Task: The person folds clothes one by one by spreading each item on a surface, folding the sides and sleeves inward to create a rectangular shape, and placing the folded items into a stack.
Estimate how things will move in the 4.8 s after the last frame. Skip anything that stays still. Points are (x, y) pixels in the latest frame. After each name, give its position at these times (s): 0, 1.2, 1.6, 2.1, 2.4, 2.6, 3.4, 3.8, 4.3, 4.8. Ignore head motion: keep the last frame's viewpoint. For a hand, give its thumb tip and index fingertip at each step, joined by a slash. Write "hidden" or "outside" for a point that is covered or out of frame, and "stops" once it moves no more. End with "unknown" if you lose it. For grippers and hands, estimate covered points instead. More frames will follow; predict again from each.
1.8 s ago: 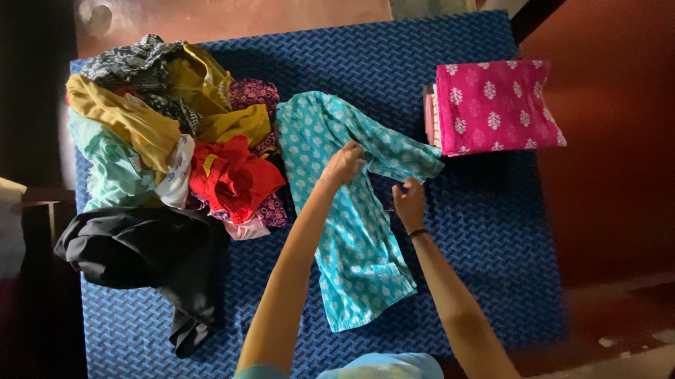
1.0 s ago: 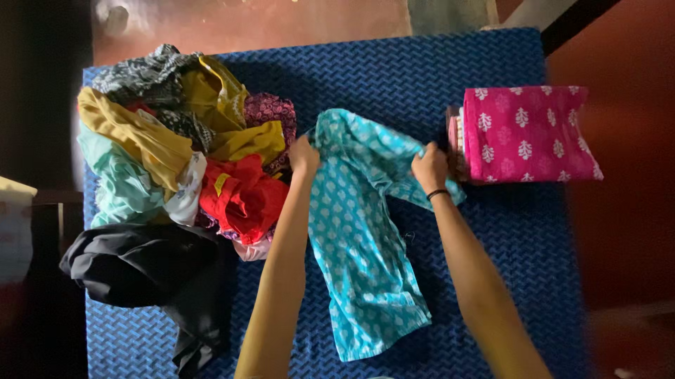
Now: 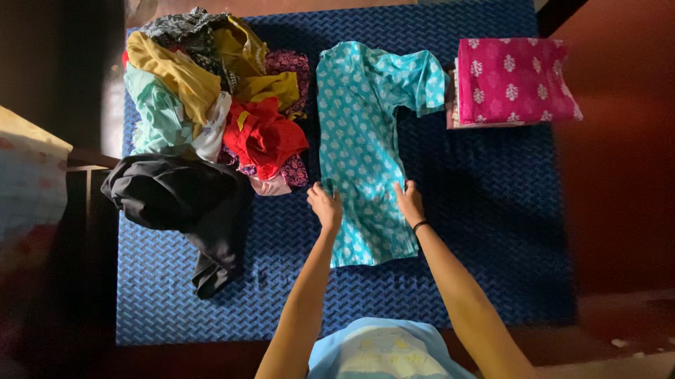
turquoise patterned shirt: (364, 147) (368, 169) (369, 194) (369, 186) (368, 175) (367, 183) (357, 185) (354, 184) (356, 159) (361, 176)
left hand: (336, 191)/(319, 183) (342, 255)/(339, 245) (336, 204)/(332, 193) (347, 96)/(349, 92) (355, 91)/(352, 75) (351, 100)/(351, 93) (312, 104)/(310, 101) (323, 97)/(318, 92) (334, 72)/(337, 59) (382, 125)/(392, 127)
right hand: (395, 182)/(403, 185) (406, 262)/(414, 262) (406, 204)/(411, 201) (410, 120)/(409, 110) (398, 93)/(393, 78) (408, 98)/(406, 96) (422, 87)/(424, 80) (422, 87)/(422, 84) (427, 63)/(426, 51) (388, 139)/(394, 137)

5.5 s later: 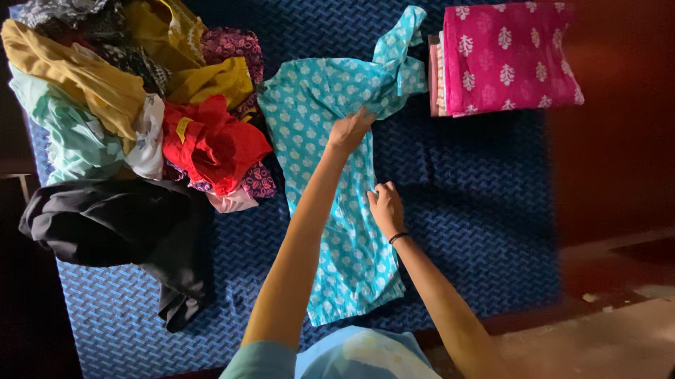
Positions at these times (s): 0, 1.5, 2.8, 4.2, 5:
turquoise patterned shirt: (343, 184) (335, 159) (339, 163) (339, 179) (340, 176)
left hand: (367, 126)/(372, 118) (340, 208)/(334, 184) (309, 234)/(305, 232) (314, 232)/(303, 226) (310, 199)/(301, 196)
right hand: (369, 191)/(376, 189) (375, 190)/(393, 175) (382, 227)/(394, 225) (383, 222)/(393, 214) (372, 180)/(381, 173)

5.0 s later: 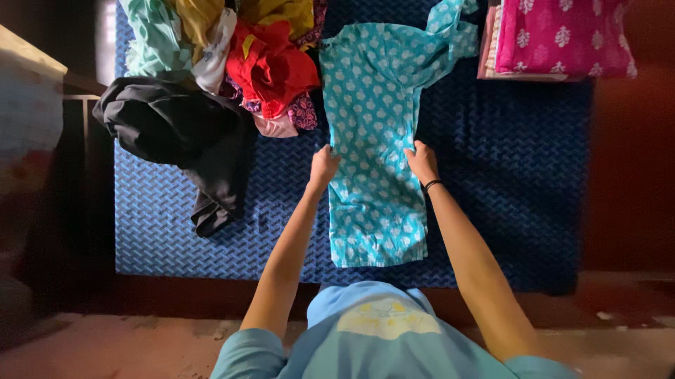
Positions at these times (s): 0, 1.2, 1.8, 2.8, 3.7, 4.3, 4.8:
turquoise patterned shirt: (373, 137) (376, 139) (374, 138) (375, 139) (375, 144) (372, 145) (377, 111)
left hand: (340, 155)/(332, 150) (387, 76)/(388, 46) (396, 72)/(395, 72) (375, 67)/(377, 55) (364, 71)/(356, 68) (355, 77)/(348, 70) (363, 24)/(364, 16)
right hand: (404, 145)/(413, 141) (418, 54)/(417, 50) (459, 73)/(457, 65) (467, 36)/(470, 24) (457, 6)/(450, 2) (439, 24)/outside unknown

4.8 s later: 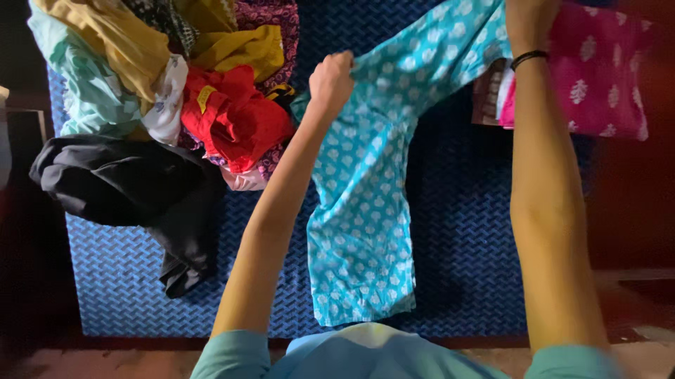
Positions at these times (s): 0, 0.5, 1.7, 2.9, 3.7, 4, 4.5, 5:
turquoise patterned shirt: (364, 174) (378, 145) (366, 181) (363, 200) (365, 188) (365, 181) stops
left hand: (348, 77)/(350, 68) (385, 37)/(384, 19) (350, 205)/(341, 194) (354, 174)/(354, 148) (329, 94)/(324, 88) (329, 99)/(309, 82) (331, 181)/(321, 172) (341, 197)/(334, 193)

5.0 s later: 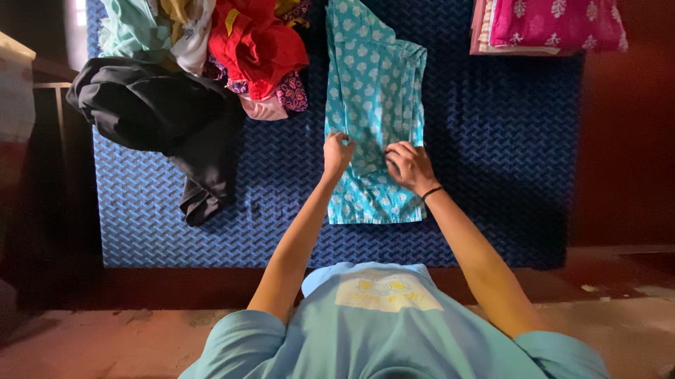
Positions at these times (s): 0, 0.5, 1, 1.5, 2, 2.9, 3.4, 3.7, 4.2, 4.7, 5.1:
turquoise patterned shirt: (374, 118) (375, 121) (375, 122) (374, 116) (375, 123) (378, 105) (378, 138) (377, 136) (377, 136) (379, 137) (376, 133)
left hand: (353, 141)/(346, 139) (358, 160)/(348, 162) (351, 100)/(347, 84) (363, 85)/(353, 58) (352, 73)/(342, 45) (342, 31)/(348, 23) (344, 111)/(336, 110) (337, 107)/(329, 105) (337, 73)/(330, 68) (381, 125)/(373, 94) (359, 102)/(339, 76)
right hand: (391, 159)/(390, 152) (391, 158)/(400, 154) (386, 106)/(392, 90) (378, 89)/(394, 62) (388, 72)/(408, 45) (428, 48)/(425, 37) (417, 101)/(416, 105) (403, 113)/(407, 114) (406, 105)/(420, 100) (367, 98)/(373, 77) (402, 94)/(423, 70)

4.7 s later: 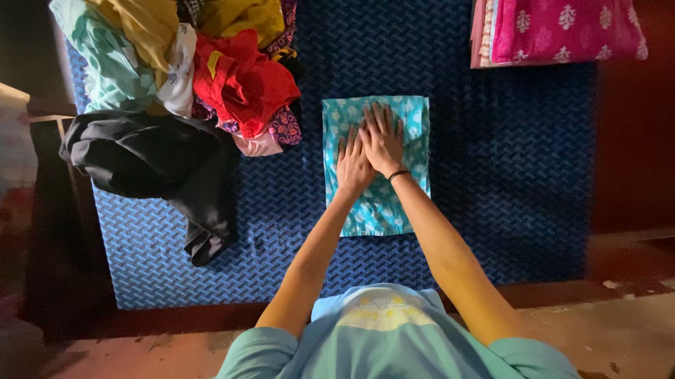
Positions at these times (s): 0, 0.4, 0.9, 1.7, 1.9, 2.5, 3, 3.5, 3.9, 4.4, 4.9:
turquoise patterned shirt: (377, 166) (373, 161) (375, 160) (380, 143) (379, 142) (378, 151) (374, 158) (373, 168) stops
left hand: (378, 153)/(368, 123) (353, 131)/(331, 106) (362, 129)/(347, 103) (342, 127)/(339, 116) (342, 134)/(338, 117) (324, 132)/(328, 128) (330, 138)/(324, 142) (346, 155)/(334, 130) (364, 163)/(356, 136) (340, 157)/(317, 135) (365, 161)/(349, 135)
right hand: (362, 126)/(366, 104) (399, 118)/(418, 92) (384, 128)/(400, 102) (412, 126)/(416, 113) (413, 123)/(416, 111) (421, 138)/(413, 137) (413, 143)/(427, 131) (407, 155)/(412, 136) (371, 161)/(381, 137) (408, 152)/(428, 130) (375, 159)/(388, 134)

